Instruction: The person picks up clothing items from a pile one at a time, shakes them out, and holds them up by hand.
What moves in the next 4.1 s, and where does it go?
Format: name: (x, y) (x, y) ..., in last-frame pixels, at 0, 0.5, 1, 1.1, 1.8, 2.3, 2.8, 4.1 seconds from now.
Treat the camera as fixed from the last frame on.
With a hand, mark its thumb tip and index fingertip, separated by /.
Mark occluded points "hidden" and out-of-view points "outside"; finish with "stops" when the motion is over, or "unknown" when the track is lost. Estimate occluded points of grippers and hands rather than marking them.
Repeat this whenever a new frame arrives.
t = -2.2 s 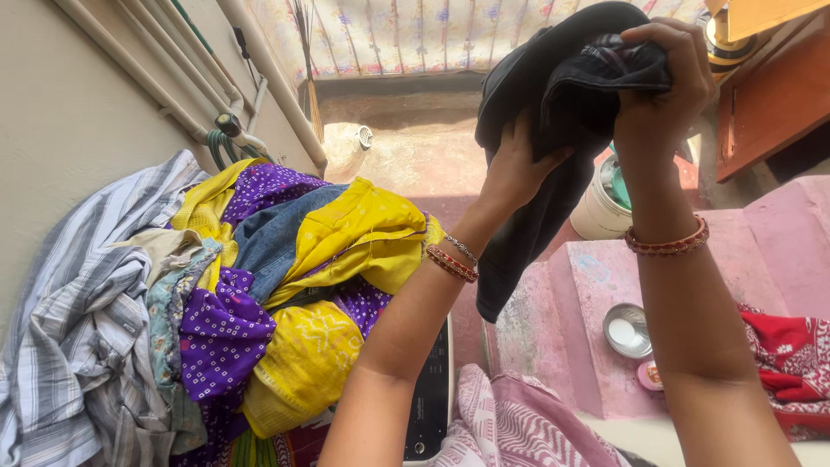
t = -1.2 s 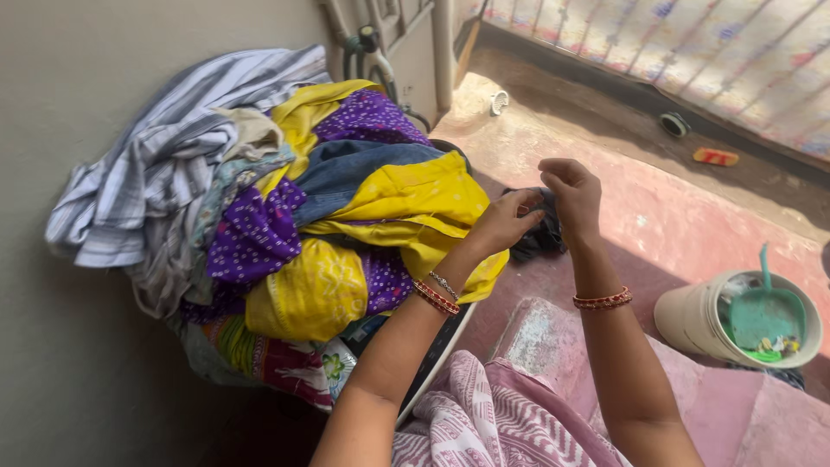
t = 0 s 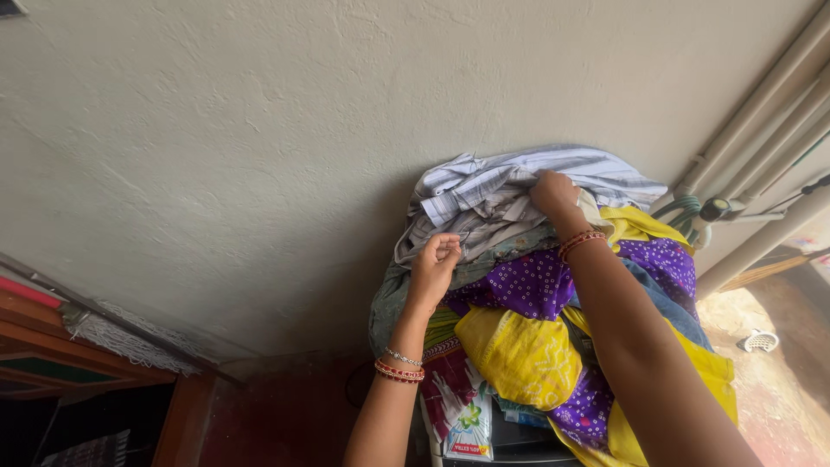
gray and white striped shirt: (506, 192) (515, 236) (529, 240) (544, 249) (510, 250) (130, 268) (255, 254) (297, 391)
left hand: (458, 244)/(457, 236) (468, 197)/(448, 199) (588, 358)/(596, 305) (570, 353)/(567, 327) (394, 240)/(399, 226) outside (58, 293)/(9, 287) (209, 358)/(157, 318)
right hand: (531, 188)/(533, 174) (570, 381)/(537, 359) (578, 217)/(590, 220) (587, 232)/(590, 226) (557, 286)/(578, 216) (275, 257)/(261, 238) (338, 122)/(340, 113) (322, 357)/(325, 331)

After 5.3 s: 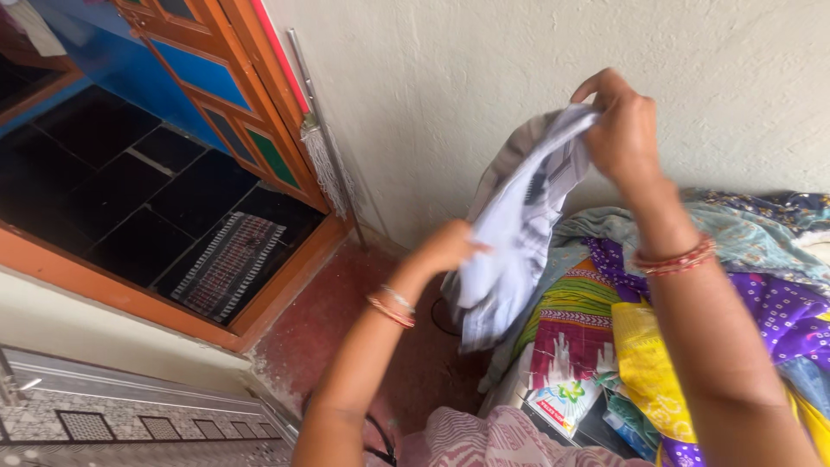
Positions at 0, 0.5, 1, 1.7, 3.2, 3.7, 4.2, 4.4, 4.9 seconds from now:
gray and white striped shirt: (519, 221) (446, 238) (420, 233) (393, 196) (294, 203) (285, 191) (350, 225) (360, 240) (374, 310)
left hand: (487, 244)/(467, 238) (378, 182)/(381, 175) (364, 174)/(363, 173) (477, 154)/(457, 128) unknown
right hand: (576, 119)/(577, 106) (542, 197)/(531, 190) (537, 164)/(534, 158) (470, 150)/(465, 130) (513, 228)/(525, 229) (408, 267)/(398, 229) (444, 251)/(438, 226) (423, 263)/(420, 228) (439, 259)/(438, 242)

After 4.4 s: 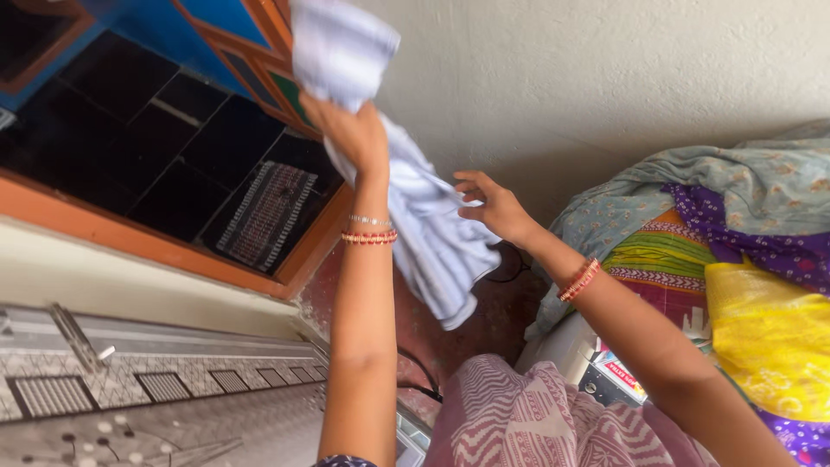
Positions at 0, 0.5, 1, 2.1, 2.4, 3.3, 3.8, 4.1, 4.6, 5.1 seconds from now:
gray and white striped shirt: (409, 195) (403, 263) (440, 291) stops
cream fringed cloth: hidden outside outside outside outside (739, 254) (672, 247) (661, 243) (678, 233) (602, 269)
left hand: (358, 88)/(313, 75) (376, 199)/(344, 200) (789, 229)/(796, 214) outside outside (748, 197)/(746, 205) (672, 156)/(685, 159) (679, 162)/(684, 167) (622, 156)/(625, 161) (618, 195)/(627, 174)
right hand: (462, 213)/(459, 175) (478, 210)/(477, 190) outside outside outside (778, 215)/(764, 181) (707, 226)/(722, 196) (700, 210)/(711, 203) outside (634, 216)/(649, 196)

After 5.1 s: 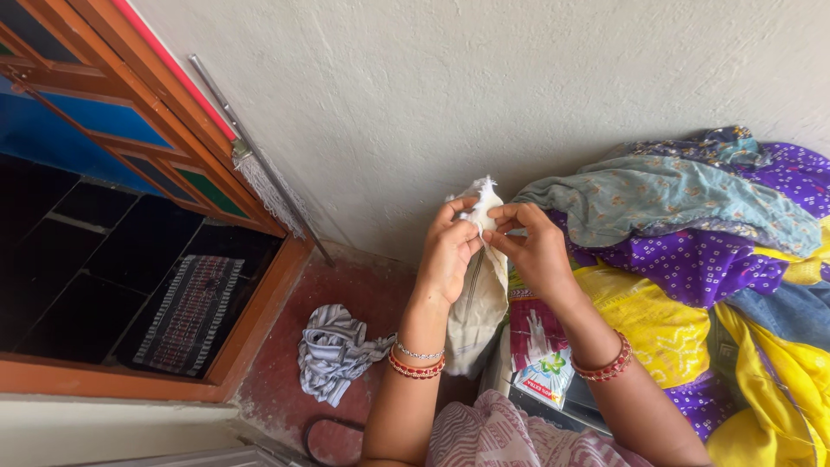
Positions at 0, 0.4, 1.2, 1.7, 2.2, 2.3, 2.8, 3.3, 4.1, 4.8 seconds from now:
cream fringed cloth: (477, 285) (490, 253) (470, 234) (498, 289) (588, 243) (624, 240) (787, 326) outside outside outside
light blue floral garment: (668, 201) (668, 201) (668, 201) (668, 201) (668, 201) (668, 201) (668, 201) (668, 201) (668, 201) outside
left hand: (471, 219)/(476, 199) (470, 224)/(464, 197) (300, 201)/(293, 187) (442, 188)/(442, 173) (530, 233)/(525, 215) (542, 225)/(547, 201) (760, 262)/(770, 264) outside outside (704, 259)/(704, 251)
right hand: (487, 234)/(494, 214) (480, 237)/(485, 229) (640, 180)/(635, 172) (545, 228)/(544, 186) (705, 203)/(703, 193) (781, 221)/(783, 213) outside outside outside (805, 216)/(816, 212)

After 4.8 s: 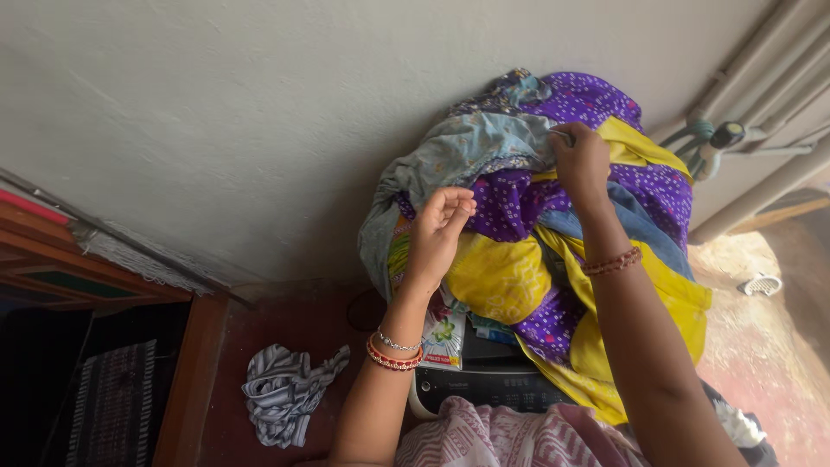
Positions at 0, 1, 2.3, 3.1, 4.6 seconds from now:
light blue floral garment: (473, 149) (344, 263) (273, 294) (299, 293) (263, 273)
left hand: (468, 203)/(472, 195) (339, 245)/(329, 234) (170, 263)/(175, 247) (236, 255)/(256, 242) (108, 214)/(123, 200)
right hand: (541, 133)/(550, 126) (373, 202)/(361, 194) (330, 262)/(328, 254) (296, 224)/(286, 215) (377, 298)/(367, 287)

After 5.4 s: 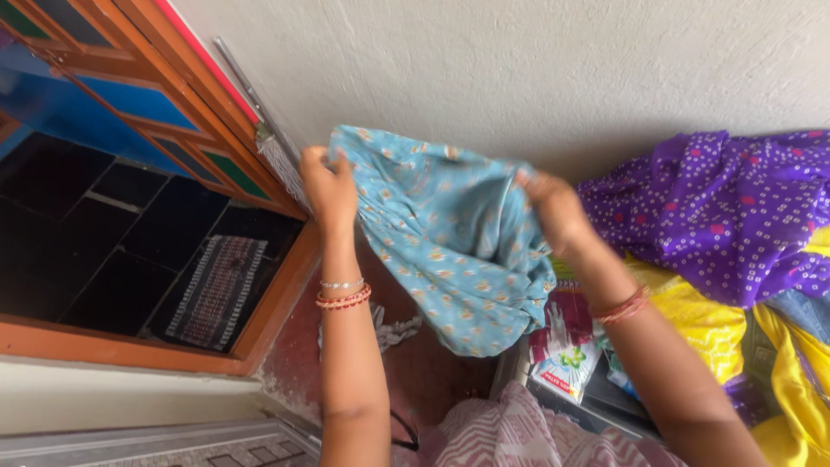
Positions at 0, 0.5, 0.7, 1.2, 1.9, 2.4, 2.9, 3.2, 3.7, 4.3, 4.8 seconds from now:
light blue floral garment: (447, 233) (542, 217) (519, 224) (470, 241) (577, 203) (552, 228) (549, 236) (533, 256) (520, 260) (510, 260) (474, 216)
left hand: (350, 153)/(340, 147) (474, 214)/(476, 214) (440, 146)/(450, 150) (383, 113)/(382, 119) (455, 259)/(453, 251) (532, 245)/(538, 221) (479, 281)/(475, 279) (514, 249)/(498, 200) (495, 253)/(489, 237) (375, 217)/(390, 214) (430, 187)/(428, 167)
right hand: (524, 178)/(514, 191) (644, 77)/(600, 83) (580, 140)/(596, 101) (518, 181)/(510, 183) (696, 53)/(654, 52) (592, 106)/(567, 116) (611, 116)/(581, 121) (558, 159)/(534, 164) (534, 183)/(517, 186) (573, 142)/(576, 141) (483, 188)/(484, 176)

